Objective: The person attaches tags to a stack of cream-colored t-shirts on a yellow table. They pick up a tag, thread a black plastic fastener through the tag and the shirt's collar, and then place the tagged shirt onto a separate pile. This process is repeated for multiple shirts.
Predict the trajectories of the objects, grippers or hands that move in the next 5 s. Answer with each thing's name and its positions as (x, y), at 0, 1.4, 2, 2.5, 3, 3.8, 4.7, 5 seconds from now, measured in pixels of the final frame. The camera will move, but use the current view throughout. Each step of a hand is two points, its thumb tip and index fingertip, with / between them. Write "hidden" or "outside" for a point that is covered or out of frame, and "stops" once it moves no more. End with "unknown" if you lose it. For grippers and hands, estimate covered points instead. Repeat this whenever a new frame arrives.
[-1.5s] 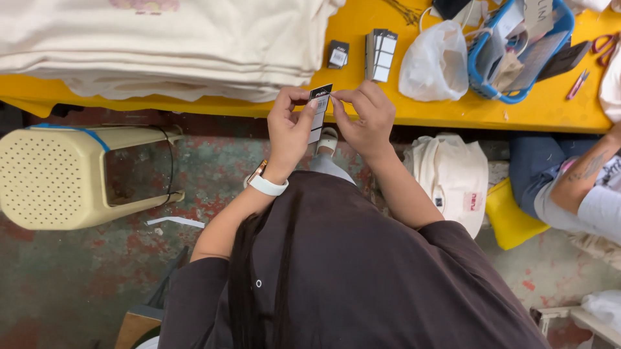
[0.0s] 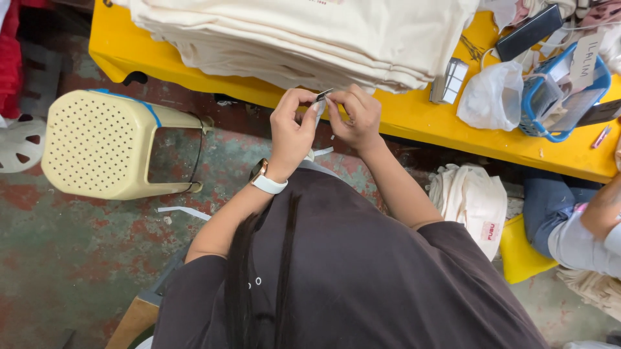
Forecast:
black and white hang tags: (321, 105) outside outside outside outside outside outside outside
black plastic string fastener: (327, 98) hidden outside outside outside outside outside outside
left hand: (316, 104)/(317, 99) outside outside outside outside outside outside outside
right hand: (329, 98)/(327, 96) outside outside outside outside outside outside outside

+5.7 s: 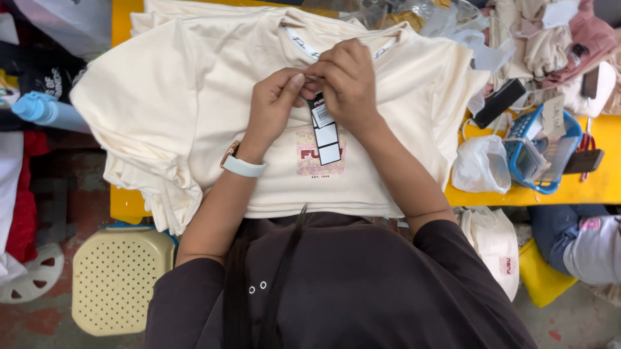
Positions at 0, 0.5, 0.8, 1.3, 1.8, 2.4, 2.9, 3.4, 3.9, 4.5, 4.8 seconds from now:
cream FUBU t-shirt: (296, 128) (296, 128) (305, 137) (248, 233) outside (116, 291) (110, 282) (91, 314) (87, 300) stops
black and white hang tags: (325, 129) (337, 151) (337, 151) (289, 220) hidden hidden hidden hidden hidden hidden hidden
black plastic string fastener: (307, 77) (318, 103) (318, 103) hidden hidden hidden hidden hidden hidden hidden hidden
left hand: (301, 77)/(312, 80) (274, 137)/(269, 121) (201, 223)/(184, 230) outside outside outside (155, 315)/(137, 301) (147, 343)/(123, 325) (245, 274)/(247, 265) (400, 172)/(392, 170) (401, 166)/(396, 165)
right hand: (324, 66)/(310, 71) (402, 135)/(413, 115) (429, 189)/(452, 202) (391, 224)/(394, 227) (122, 222)/(108, 221) (186, 238)/(180, 226) (311, 273)/(310, 266) (314, 283)/(312, 279) (379, 233)/(380, 238) (448, 162)/(458, 168) (446, 153)/(451, 155)

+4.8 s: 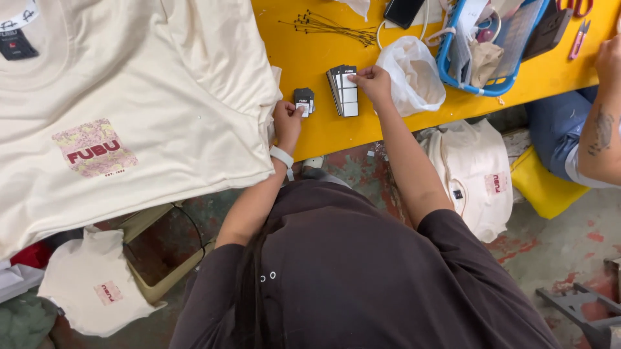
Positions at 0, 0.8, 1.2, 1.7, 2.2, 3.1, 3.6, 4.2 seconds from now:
black and white hang tags: (347, 91) (317, 118) (325, 127) (328, 123) (322, 154) (120, 258) (37, 266) (20, 221)
black plastic string fastener: hidden hidden hidden (355, 20) (297, 80) (124, 259) (52, 268) (40, 210)
left hand: (302, 108)/(295, 109) (317, 105)/(307, 96) (323, 126)/(325, 122) (323, 124)/(331, 123) (330, 140)/(329, 128) (117, 252)/(109, 246) (37, 274)/(39, 277) (14, 235)/(18, 235)
right hand: (350, 77)/(359, 77) (368, 21)/(360, 20) (363, 30)/(364, 26) (364, 25)/(354, 22) (336, 162)/(333, 168) (125, 259)/(124, 257) (58, 266)/(51, 269) (46, 207)/(33, 209)

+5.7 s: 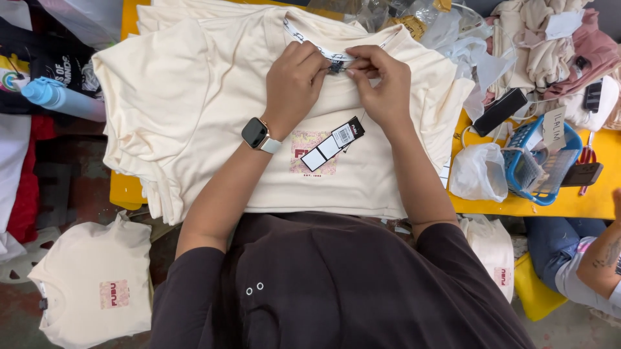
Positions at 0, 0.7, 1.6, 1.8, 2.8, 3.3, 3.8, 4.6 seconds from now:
cream FUBU t-shirt: (296, 121) (296, 121) (296, 121) (296, 121) (296, 121) (296, 121) (296, 121) (312, 143)
black and white hang tags: (332, 144) (351, 126) (319, 130) (318, 128) (308, 134) (307, 137) (306, 140) (312, 167)
black plastic string fastener: (351, 74) (352, 89) (313, 63) (311, 73) (305, 84) (309, 87) (305, 87) hidden
left hand: (322, 63)/(324, 67) (360, 156)/(366, 152) (320, 92)/(315, 88) (316, 86)/(314, 85) (309, 90)/(309, 88) (307, 92)/(309, 91) (308, 90)/(306, 93) (164, 241)/(165, 244)
right hand: (353, 71)/(349, 54) (348, 73)/(351, 57) (308, 56)/(314, 53) (326, 63)/(315, 69) (318, 79)/(309, 83) (317, 81)/(316, 85) (311, 85)/(304, 88) (428, 186)/(441, 189)

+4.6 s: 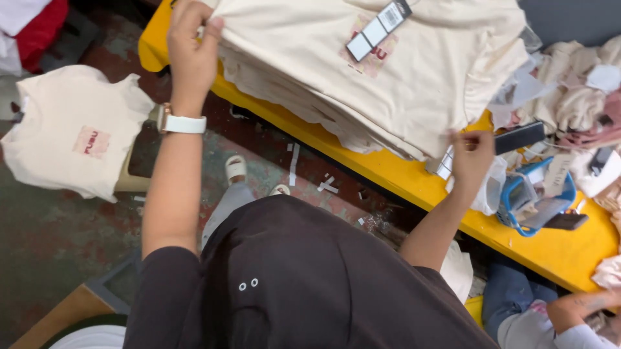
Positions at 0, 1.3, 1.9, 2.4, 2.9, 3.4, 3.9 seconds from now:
cream FUBU t-shirt: (364, 53) outside (70, 126) stops
black and white hang tags: (376, 31) outside hidden hidden hidden hidden hidden
black and white hang tags: hidden hidden hidden hidden (449, 166) (457, 167) (393, 174)
left hand: (219, 14)/(213, 28) outside (125, 212)/(134, 218) (187, 30)/(189, 22) (367, 199)/(363, 199) (423, 180)/(420, 178) (394, 165)/(392, 161)
right hand: (453, 130)/(465, 137) outside (198, 134)/(206, 127) (264, 146)/(267, 149) (448, 171)/(456, 177) (467, 156)/(467, 160) (426, 144)/(435, 145)

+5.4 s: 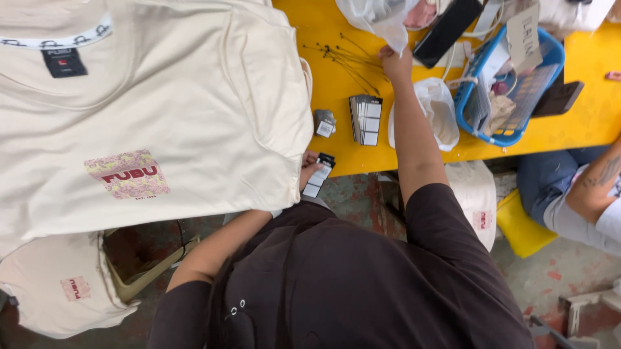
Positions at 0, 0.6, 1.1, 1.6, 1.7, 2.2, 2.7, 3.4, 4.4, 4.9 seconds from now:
black and white hang tags: (318, 175) (332, 191) (351, 203) (204, 273) (145, 275) outside outside outside outside outside
black plastic string fastener: hidden hidden hidden (271, 240) (211, 234) outside outside outside outside outside
left hand: (323, 165)/(319, 157) (326, 188)/(327, 189) (360, 213)/(359, 214) (199, 265)/(199, 265) (141, 272)/(139, 271) outside outside outside outside outside
right hand: (391, 53)/(382, 52) (367, 35)/(387, 29) (388, 165)/(382, 163) (286, 249)/(288, 245) (228, 234)/(237, 224) outside outside outside outside outside

